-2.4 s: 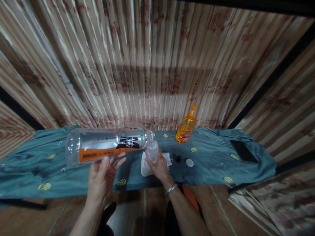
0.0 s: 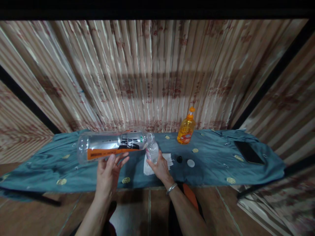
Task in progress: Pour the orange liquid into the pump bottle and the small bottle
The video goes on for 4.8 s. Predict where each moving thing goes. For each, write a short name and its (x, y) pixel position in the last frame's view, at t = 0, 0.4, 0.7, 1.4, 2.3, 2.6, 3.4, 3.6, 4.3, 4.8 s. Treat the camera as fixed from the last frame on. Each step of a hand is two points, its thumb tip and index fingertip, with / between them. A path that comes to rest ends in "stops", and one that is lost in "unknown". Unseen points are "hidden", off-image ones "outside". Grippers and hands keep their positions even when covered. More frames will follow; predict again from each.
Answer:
left hand: (116, 154)/(112, 153) (116, 154)/(112, 154) (116, 154)/(112, 154) (116, 152)/(114, 154) (115, 153)/(115, 154) (116, 152)/(115, 155) (117, 152)/(117, 152) (120, 152)/(118, 152) (124, 151)/(119, 153) (124, 151)/(119, 154)

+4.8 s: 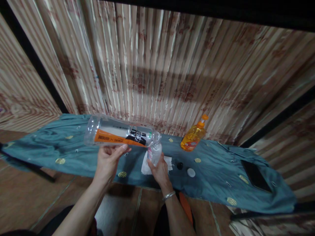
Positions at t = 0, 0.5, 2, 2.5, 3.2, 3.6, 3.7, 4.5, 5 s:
left hand: (129, 144)/(123, 147) (129, 144)/(124, 141) (130, 144)/(126, 142) (130, 144)/(126, 142) (130, 144)/(124, 140) (129, 143)/(123, 140) (129, 143)/(123, 140) (130, 143)/(123, 136) (131, 143)/(122, 134)

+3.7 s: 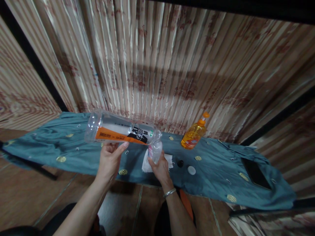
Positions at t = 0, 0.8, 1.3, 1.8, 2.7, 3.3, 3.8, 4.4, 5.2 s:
left hand: (130, 142)/(123, 138) (130, 141)/(123, 134) (131, 141)/(123, 132) (131, 141)/(124, 139) (131, 141)/(122, 135) (131, 141)/(122, 132) (132, 140)/(122, 130) (132, 140)/(122, 130) (134, 140)/(125, 130)

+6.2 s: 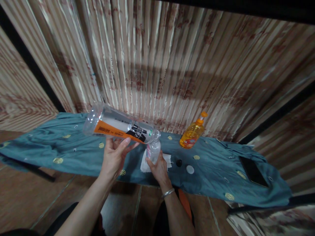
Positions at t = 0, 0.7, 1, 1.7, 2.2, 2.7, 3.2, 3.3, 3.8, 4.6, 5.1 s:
large clear bottle with orange and black label: (120, 125) (121, 123) (121, 122) (121, 129) (114, 129) (115, 129) (116, 129) (116, 128) (117, 126) (117, 124) (117, 123)
left hand: (132, 138)/(122, 130) (131, 136)/(121, 128) (131, 135)/(122, 128) (128, 137)/(122, 137) (122, 137)/(117, 136) (122, 137)/(116, 138) (124, 138)/(118, 138) (124, 138)/(118, 139) (125, 136)/(119, 132) (125, 135)/(119, 130) (125, 134)/(120, 130)

